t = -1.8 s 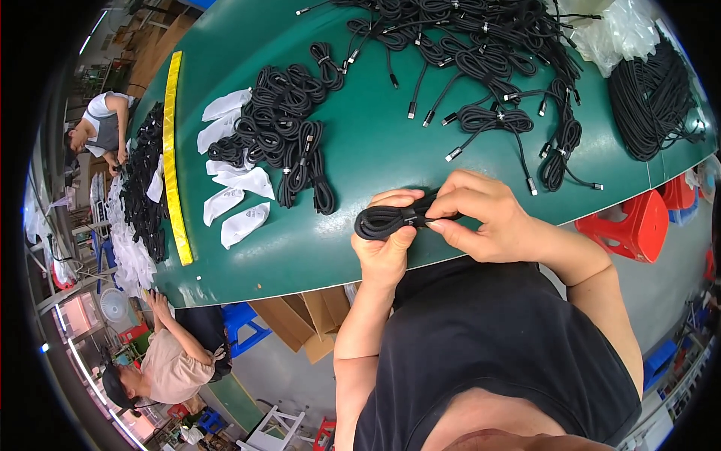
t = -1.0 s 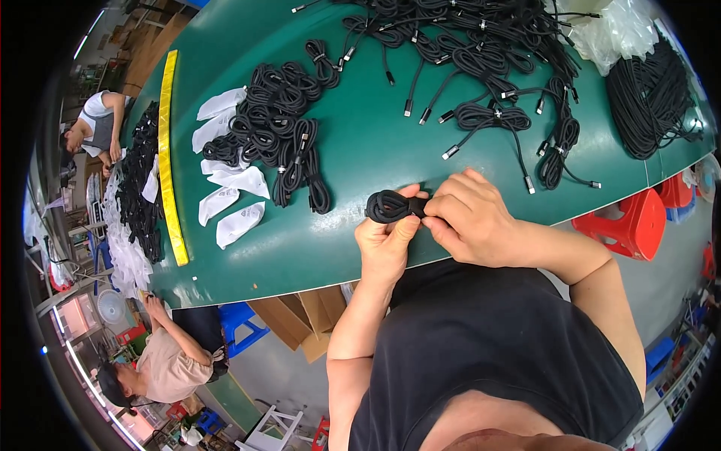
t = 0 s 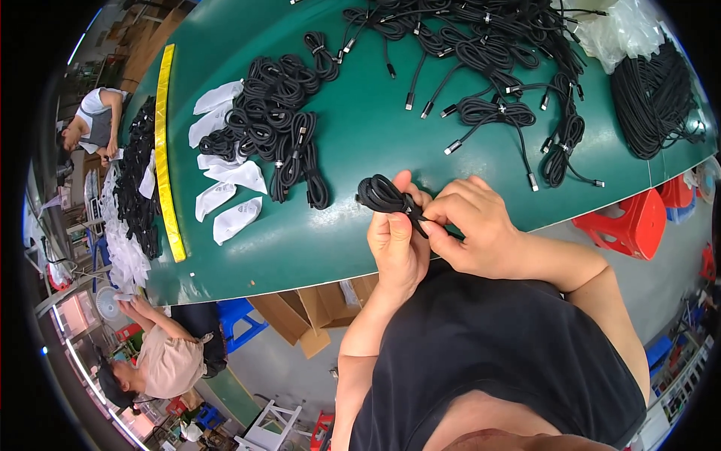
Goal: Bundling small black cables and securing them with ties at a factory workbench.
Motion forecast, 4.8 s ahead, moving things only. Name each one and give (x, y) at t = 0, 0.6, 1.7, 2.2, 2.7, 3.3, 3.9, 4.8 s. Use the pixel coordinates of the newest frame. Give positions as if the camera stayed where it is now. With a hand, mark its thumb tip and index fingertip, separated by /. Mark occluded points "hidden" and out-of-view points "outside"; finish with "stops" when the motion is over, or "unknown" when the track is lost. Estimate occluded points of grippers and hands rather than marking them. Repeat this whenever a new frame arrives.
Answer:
coiled black cable: (408, 205) (411, 208) (418, 203) (426, 196) (436, 222) (393, 178) (369, 124) (369, 124)
coiled black cable: (497, 112) (497, 112) (497, 112) (497, 112) (497, 112) (497, 112) (435, 179) (418, 169)
left hand: (393, 220)/(404, 177) (400, 224)/(408, 197) (401, 194)/(427, 196) (404, 188)/(444, 186) (415, 210)/(453, 213) (373, 195)/(389, 182) (408, 171)/(407, 145) (423, 186)/(423, 150)
right hand: (431, 227)/(437, 222) (434, 232)/(441, 225) (431, 185)/(436, 172) (432, 157)/(432, 142) (423, 166)/(401, 159) (444, 128)/(439, 110) (460, 180)/(442, 166) (437, 194)/(444, 184)

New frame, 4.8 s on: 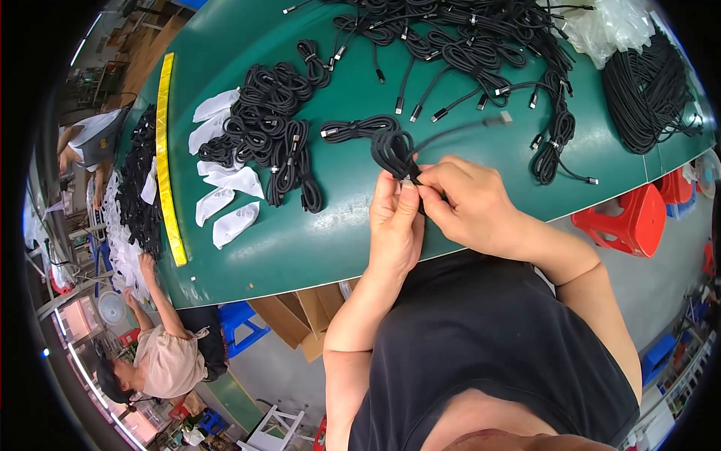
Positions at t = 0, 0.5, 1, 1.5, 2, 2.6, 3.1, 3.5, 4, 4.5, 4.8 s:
coiled black cable: (406, 171) (394, 171) (412, 213) (411, 220) (409, 224) (422, 213) (457, 190) (487, 155) (480, 174) (366, 142) (306, 131)
coiled black cable: (474, 65) (474, 65) (474, 65) (474, 65) (474, 65) (474, 65) (474, 65) (474, 65) (474, 65) (474, 65) (462, 55)
left hand: (411, 188)/(411, 153) (382, 174)/(393, 151) (422, 223)/(431, 213) (423, 228)/(431, 223) (421, 231)/(432, 216) (420, 217)/(436, 212) (452, 211)/(453, 185) (474, 175)/(477, 167) (470, 198)/(482, 192) (393, 183)/(390, 174) (310, 128)/(342, 123)
right hand: (425, 195)/(431, 185) (416, 199)/(415, 183) (437, 219)/(439, 205) (448, 222)/(440, 209) (437, 221)/(438, 204) (432, 186)/(411, 173) (470, 145)/(450, 126) (514, 108)/(506, 82) (490, 82)/(461, 109) (302, 217)/(305, 204) (442, 74)/(457, 62)

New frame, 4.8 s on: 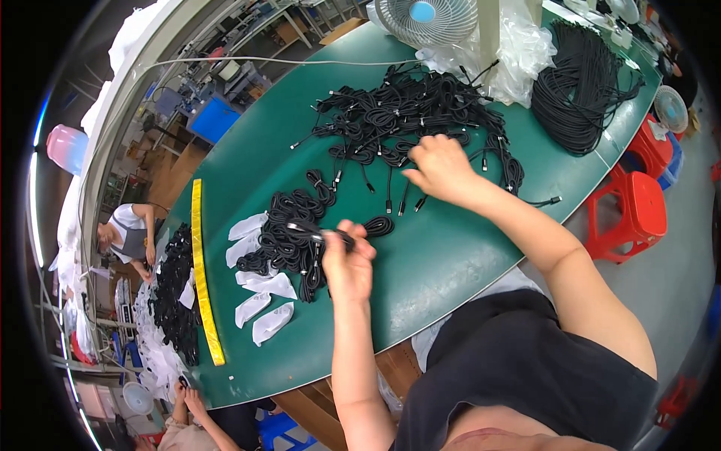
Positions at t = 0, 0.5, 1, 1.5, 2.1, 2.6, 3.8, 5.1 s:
coiled black cable: (419, 153) (394, 201) (380, 210) (375, 217) (375, 214) (385, 214) (354, 216) (365, 217)
left hand: (326, 233)/(348, 227) (401, 209)/(385, 183) (371, 213)/(374, 192) (380, 227)/(376, 204) (379, 219)/(379, 205) (386, 217)/(395, 201) (360, 220)/(355, 199) (375, 219)/(371, 201)
right hand: (411, 173)/(419, 160) (410, 200)/(394, 188) (412, 191)/(403, 181) (412, 210)/(411, 206) (412, 214)/(415, 207) (410, 228)/(412, 217) (408, 208)/(408, 200) (409, 214)/(411, 205)

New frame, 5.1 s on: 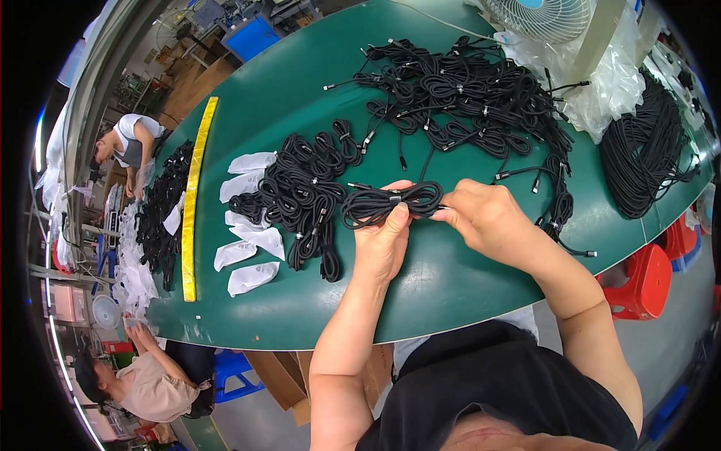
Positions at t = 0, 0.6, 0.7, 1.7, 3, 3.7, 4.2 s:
coiled black cable: (393, 203) (411, 188) (414, 180) (413, 222) hidden hidden hidden
coiled black cable: hidden hidden hidden (471, 136) (455, 137) (428, 157) (387, 196)
left hand: (404, 209)/(405, 184) (393, 208)/(395, 174) (383, 205)/(389, 169) (353, 206)/(379, 215) outside (422, 252)/(426, 238) (395, 200)/(394, 184)
right hand: (444, 215)/(450, 206) (442, 198)/(438, 170) (445, 191)/(444, 160) (434, 183)/(420, 213) (464, 153)/(472, 143) (471, 127)/(447, 154) (436, 207)/(440, 193)

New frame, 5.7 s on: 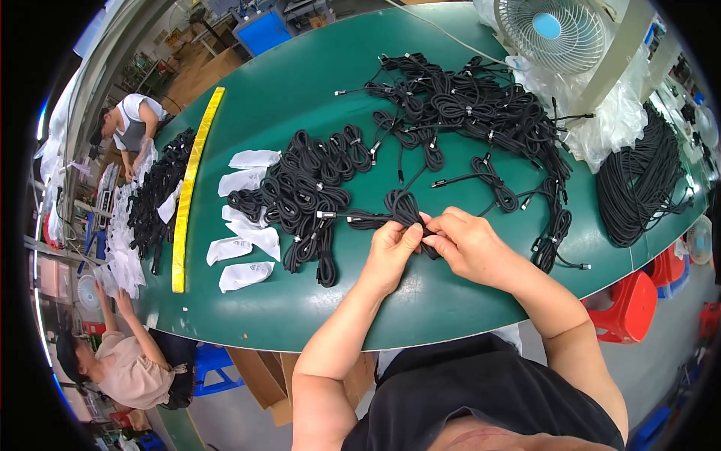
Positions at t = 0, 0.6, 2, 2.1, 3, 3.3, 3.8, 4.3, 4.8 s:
coiled black cable: (412, 222) (434, 223) (405, 215) (399, 211) (413, 215) (414, 221) (428, 218) (444, 237) (438, 231)
left hand: (418, 226)/(427, 218) (439, 242)/(432, 214) (402, 217)/(406, 204) (395, 214)/(400, 201) (393, 224)/(376, 178) (391, 227)/(386, 210) (400, 218)/(412, 198) (447, 254)/(454, 238) (447, 252)/(447, 246)
right hand: (431, 246)/(434, 233) (445, 214)/(449, 200) (448, 226)/(452, 219) (449, 226)/(450, 219) (438, 216)/(427, 214) (432, 220)/(424, 210) (442, 202)/(438, 196) (444, 199)/(431, 179) (445, 187)/(431, 192)

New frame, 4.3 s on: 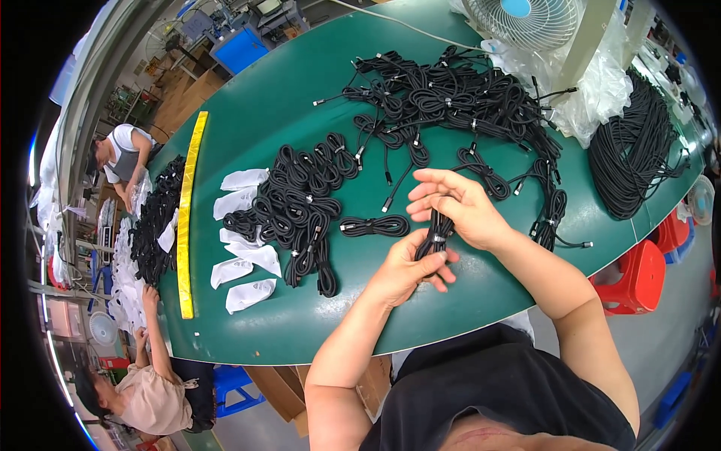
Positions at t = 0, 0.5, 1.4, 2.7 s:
coiled black cable: (437, 235) (431, 229) (353, 209) hidden
coiled black cable: hidden hidden (419, 141) (348, 203)
left hand: (441, 251)/(448, 234) (442, 249)/(442, 242) (389, 208)/(389, 194) (356, 206)/(355, 181)
right hand: (432, 196)/(416, 178) (431, 184)/(419, 191) (421, 155)/(424, 138) (404, 226)/(398, 210)

